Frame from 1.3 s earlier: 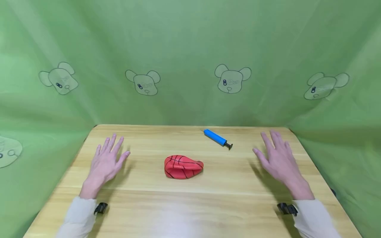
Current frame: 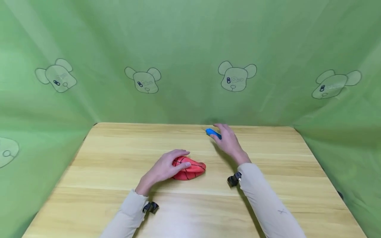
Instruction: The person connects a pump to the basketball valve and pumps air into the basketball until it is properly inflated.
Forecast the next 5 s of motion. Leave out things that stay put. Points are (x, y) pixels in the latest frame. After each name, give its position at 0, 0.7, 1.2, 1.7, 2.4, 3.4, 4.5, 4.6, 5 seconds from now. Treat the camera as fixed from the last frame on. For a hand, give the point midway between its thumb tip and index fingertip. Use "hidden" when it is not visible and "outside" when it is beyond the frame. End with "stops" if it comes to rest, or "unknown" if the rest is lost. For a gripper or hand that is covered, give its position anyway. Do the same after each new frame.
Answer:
red deflated basketball: (186, 169) (186, 173) (178, 161) (174, 150) (167, 149) (170, 155) (169, 162) stops
blue hand pump: (218, 136) (219, 139) (225, 140) (233, 142) (224, 149) (212, 155) stops
left hand: (199, 158) (201, 168) (193, 153) (188, 141) (181, 137) (191, 145) (192, 153) stops
right hand: (222, 129) (226, 136) (231, 136) (236, 137) (226, 144) (215, 153) (214, 156) stops

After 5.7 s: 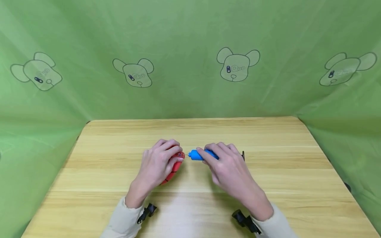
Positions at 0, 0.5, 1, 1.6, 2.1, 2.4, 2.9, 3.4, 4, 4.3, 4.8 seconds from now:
red deflated basketball: (169, 165) (165, 166) (164, 167) (163, 164) (164, 164) (163, 165) (161, 165) (164, 168) stops
blue hand pump: (209, 155) (206, 155) (205, 156) (206, 153) (207, 155) (206, 156) (203, 157) (202, 158) (201, 158) (200, 158) (197, 158)
left hand: (192, 154) (190, 153) (190, 153) (190, 149) (188, 151) (187, 151) (185, 151) (187, 153) stops
right hand: (209, 154) (206, 153) (205, 154) (205, 151) (208, 154) (208, 155) (206, 154) (205, 155) (203, 156) (202, 156) (200, 156)

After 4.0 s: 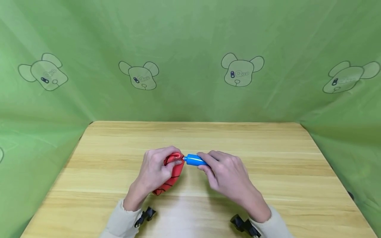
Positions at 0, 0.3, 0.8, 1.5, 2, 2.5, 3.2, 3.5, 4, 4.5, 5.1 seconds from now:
red deflated basketball: (169, 173) (170, 174) (168, 173) (155, 168) (147, 166) (135, 160) stops
blue hand pump: (204, 162) (203, 162) (200, 161) (194, 161) (181, 162) (182, 162) (176, 161) (174, 160) (180, 166) (179, 163) (174, 159)
left hand: (191, 158) (191, 159) (190, 159) (180, 153) (173, 153) (203, 162) (198, 164) (196, 163) (200, 167) (198, 165) (194, 162)
right hand: (206, 159) (205, 160) (203, 159) (208, 159) (209, 170) (205, 168) (220, 175) (218, 175) (206, 170) (214, 173) (224, 172)

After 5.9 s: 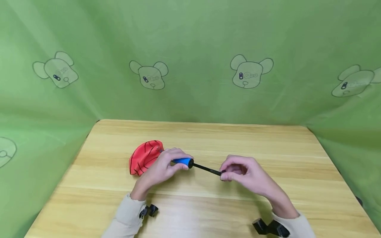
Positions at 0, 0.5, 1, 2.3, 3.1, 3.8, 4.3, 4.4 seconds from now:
blue hand pump: (181, 160) (184, 164) (184, 162) (183, 161) (182, 162) (184, 165) (188, 168) (189, 168)
left hand: (200, 163) (204, 166) (204, 164) (203, 163) (203, 164) (205, 167) (209, 170) (209, 171)
right hand: (229, 173) (212, 169) (220, 169) (226, 173) (229, 174) (226, 175) (217, 174) (216, 173)

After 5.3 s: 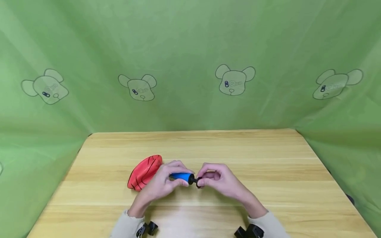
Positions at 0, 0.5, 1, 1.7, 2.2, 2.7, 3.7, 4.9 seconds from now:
right hand: (208, 180) (218, 184) (223, 185) (217, 185) (212, 184) (231, 186) (220, 184) (216, 183)

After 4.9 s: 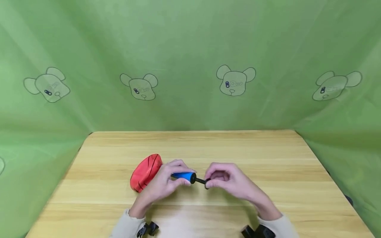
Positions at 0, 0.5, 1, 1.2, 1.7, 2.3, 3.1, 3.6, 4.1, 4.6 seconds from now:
right hand: (216, 182) (215, 182) (228, 184) (227, 185) (216, 184) (213, 183) (215, 185) (233, 189) (212, 184) (231, 189)

